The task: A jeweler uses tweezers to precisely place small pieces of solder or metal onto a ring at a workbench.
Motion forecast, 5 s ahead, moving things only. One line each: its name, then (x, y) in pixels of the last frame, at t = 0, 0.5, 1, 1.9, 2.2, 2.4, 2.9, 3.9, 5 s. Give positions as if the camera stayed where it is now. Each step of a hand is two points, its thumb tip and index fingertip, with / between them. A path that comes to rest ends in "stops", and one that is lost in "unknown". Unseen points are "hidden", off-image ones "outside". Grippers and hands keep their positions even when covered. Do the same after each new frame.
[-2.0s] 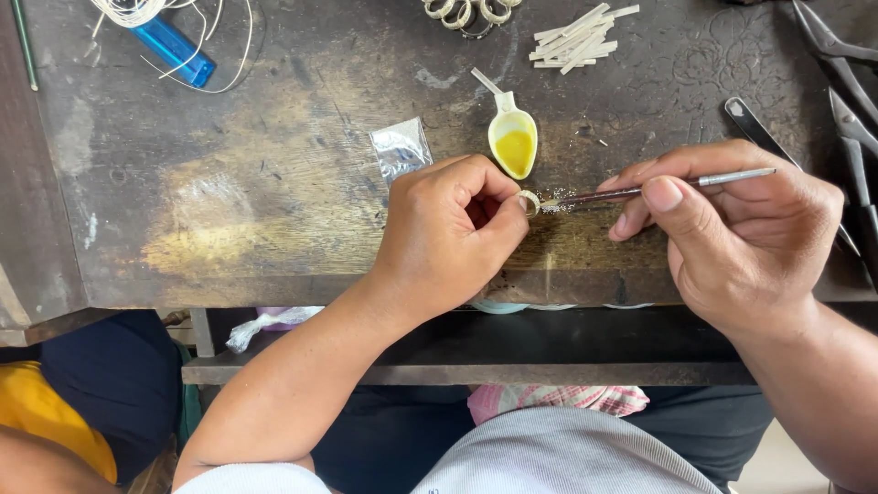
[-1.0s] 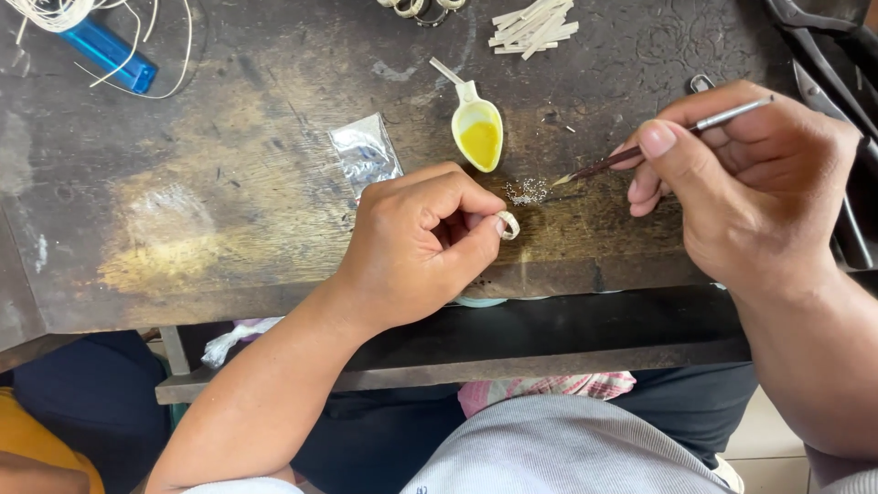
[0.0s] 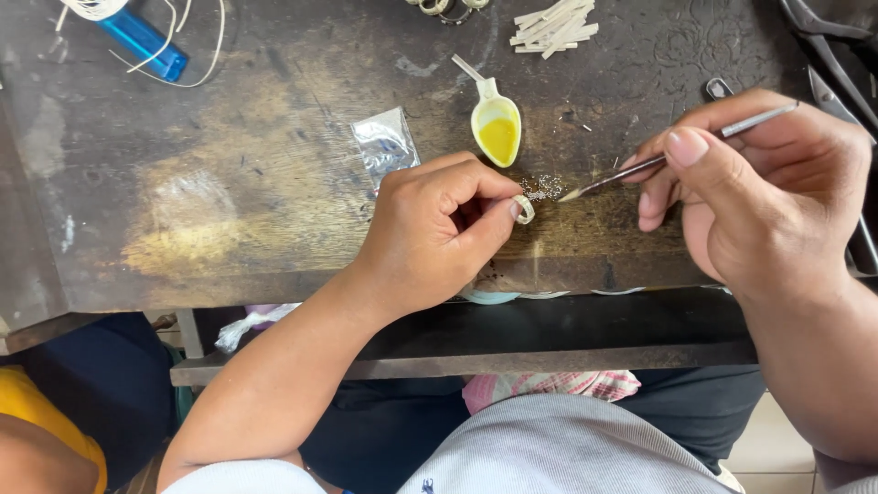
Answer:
silver ring: (523, 209) (518, 204) (517, 204) (517, 204) (517, 204) (517, 204) (516, 204) (533, 206) (540, 226)
thin brown and silver brush: (678, 152) (640, 169) (642, 166) (642, 169) (644, 169) (642, 169) (641, 170) (687, 153) (682, 152)
left hand: (513, 201)/(516, 206) (508, 197)/(511, 201) (507, 196)/(509, 200) (507, 196)/(509, 200) (507, 196)/(509, 200) (505, 196)/(507, 200) (505, 196)/(507, 200) (524, 210)/(524, 202) (534, 236)/(537, 235)
right hand: (676, 135)/(740, 193) (645, 158)/(691, 204) (638, 154)/(639, 195) (638, 157)/(661, 215) (642, 157)/(671, 221) (635, 156)/(633, 186) (633, 157)/(639, 199) (680, 133)/(680, 144) (676, 134)/(667, 140)

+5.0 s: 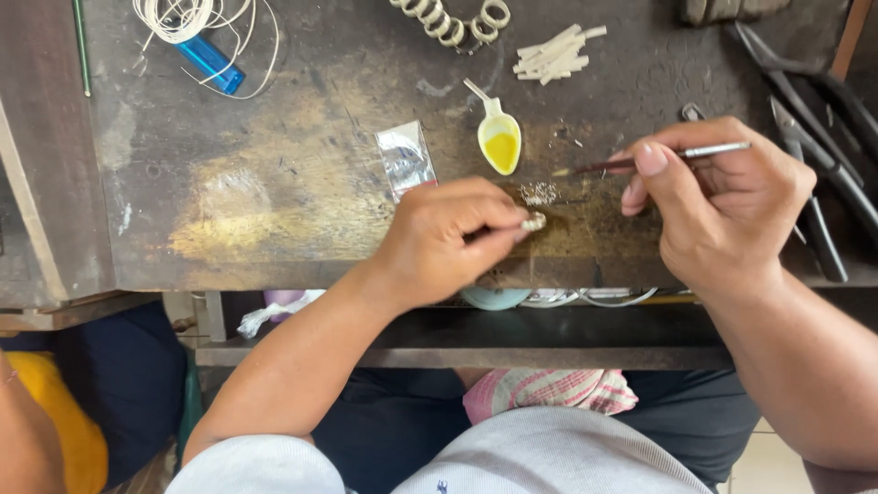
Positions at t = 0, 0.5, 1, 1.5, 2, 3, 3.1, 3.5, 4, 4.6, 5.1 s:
silver ring: (534, 221) (500, 223) (504, 222) (500, 214) (507, 194) (521, 201) (520, 201) (521, 201) (515, 205) (511, 208) (508, 202)
thin brown and silver brush: (652, 159) (552, 66) (546, 75) (553, 74) (619, 73) (619, 171) (618, 171) (622, 167) (630, 108) (563, 93) (567, 94)
left hand: (528, 231)/(531, 228) (503, 229)/(476, 243) (499, 225)/(475, 246) (494, 215)/(472, 240) (498, 205)/(499, 202) (505, 207)/(516, 206) (504, 208)/(515, 207) (505, 207)/(516, 206) (510, 214)/(506, 217) (495, 214)/(485, 235) (495, 209)/(484, 234)
right hand: (645, 144)/(641, 150) (537, 52)/(542, 69) (532, 60)/(540, 77) (540, 57)/(543, 78) (603, 53)/(605, 67) (613, 160)/(615, 181) (613, 159)/(611, 177) (621, 160)/(647, 170) (615, 98)/(618, 98) (560, 78)/(555, 93) (558, 78)/(556, 94)

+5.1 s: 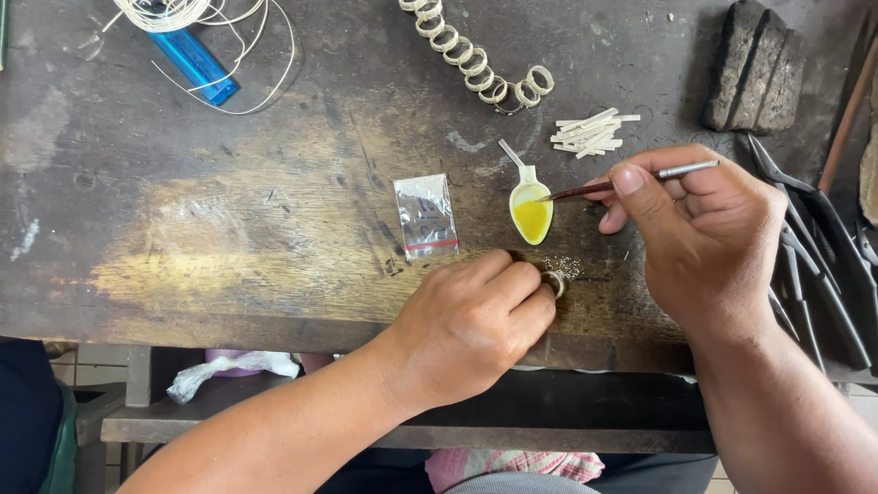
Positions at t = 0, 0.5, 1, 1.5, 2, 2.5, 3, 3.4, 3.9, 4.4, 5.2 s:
thin brown and silver brush: (628, 181) (684, 295) (663, 316) (654, 313) (652, 320) (677, 312) (673, 251) (670, 246) (677, 248) (675, 253) (668, 255)
left hand: (537, 289)/(522, 315) (523, 277)/(524, 295) (532, 275)/(537, 284) (531, 277)/(538, 283) (532, 279)/(536, 284) (533, 274)/(533, 288) (548, 278)/(550, 285) (554, 280)/(552, 286) (554, 278)/(554, 285) (548, 280)/(551, 281) (547, 277)/(547, 284)
right hand: (622, 163)/(616, 179) (688, 295)/(672, 288) (656, 310)/(647, 300) (644, 304)/(636, 294) (643, 311)/(644, 311) (666, 306)/(662, 299) (659, 245)/(652, 242) (660, 232)/(657, 242) (669, 233)/(664, 243) (682, 244)/(668, 253) (665, 247)/(657, 261)

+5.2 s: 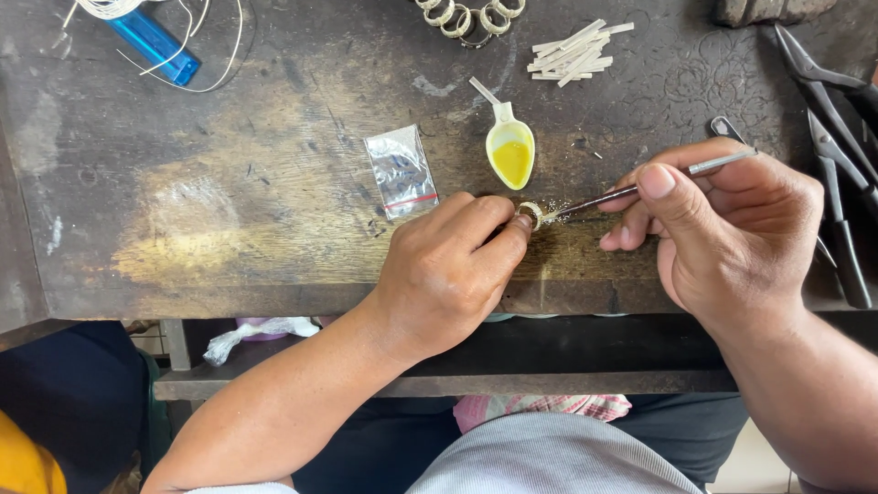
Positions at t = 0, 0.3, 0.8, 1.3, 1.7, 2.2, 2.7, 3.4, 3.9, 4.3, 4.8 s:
silver ring: (530, 215) (529, 215) (529, 216) (529, 216) (528, 215) (527, 214) (526, 213) (527, 218) (537, 237) (536, 228) (524, 271)
thin brown and silver brush: (650, 185) (650, 186) (654, 186) (650, 187) (651, 187) (658, 190) (660, 189) (662, 185) (663, 190) (657, 191) (669, 197)
left hand: (516, 224)/(516, 231) (517, 224)/(519, 228) (515, 223)/(517, 227) (519, 223)/(515, 233) (516, 224)/(517, 231) (519, 219)/(517, 226) (521, 221)/(523, 226) (524, 226)/(523, 237) (534, 244)/(533, 256) (532, 239)/(531, 247) (515, 273)/(522, 286)
right hand: (643, 177)/(641, 194) (646, 174)/(648, 196) (649, 171)/(646, 192) (645, 175)/(651, 212) (649, 170)/(644, 195) (661, 178)/(648, 188) (665, 176)/(652, 187) (671, 170)/(660, 185) (673, 169)/(657, 183) (668, 172)/(651, 186) (675, 175)/(666, 191)

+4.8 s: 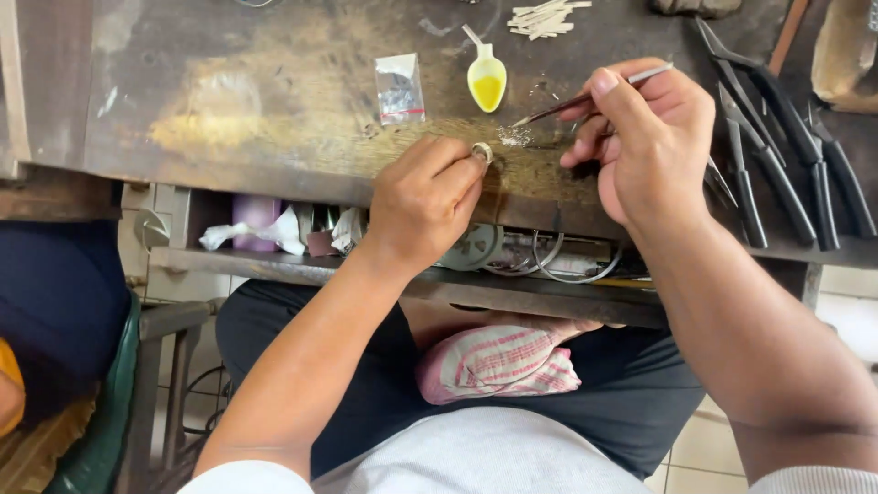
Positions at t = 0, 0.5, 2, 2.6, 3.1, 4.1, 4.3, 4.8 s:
silver ring: (481, 154) (473, 133) stops
thin brown and silver brush: (593, 96) (577, 102) (564, 112) stops
left hand: (474, 156)/(479, 167) (466, 138)/(470, 137) stops
right hand: (596, 74)/(591, 93) (579, 86)/(576, 102) (559, 104)/(555, 114) (559, 101)/(558, 112) (559, 100)/(560, 113) (555, 99)/(559, 112) (558, 96)/(564, 113) (557, 92)/(564, 118)

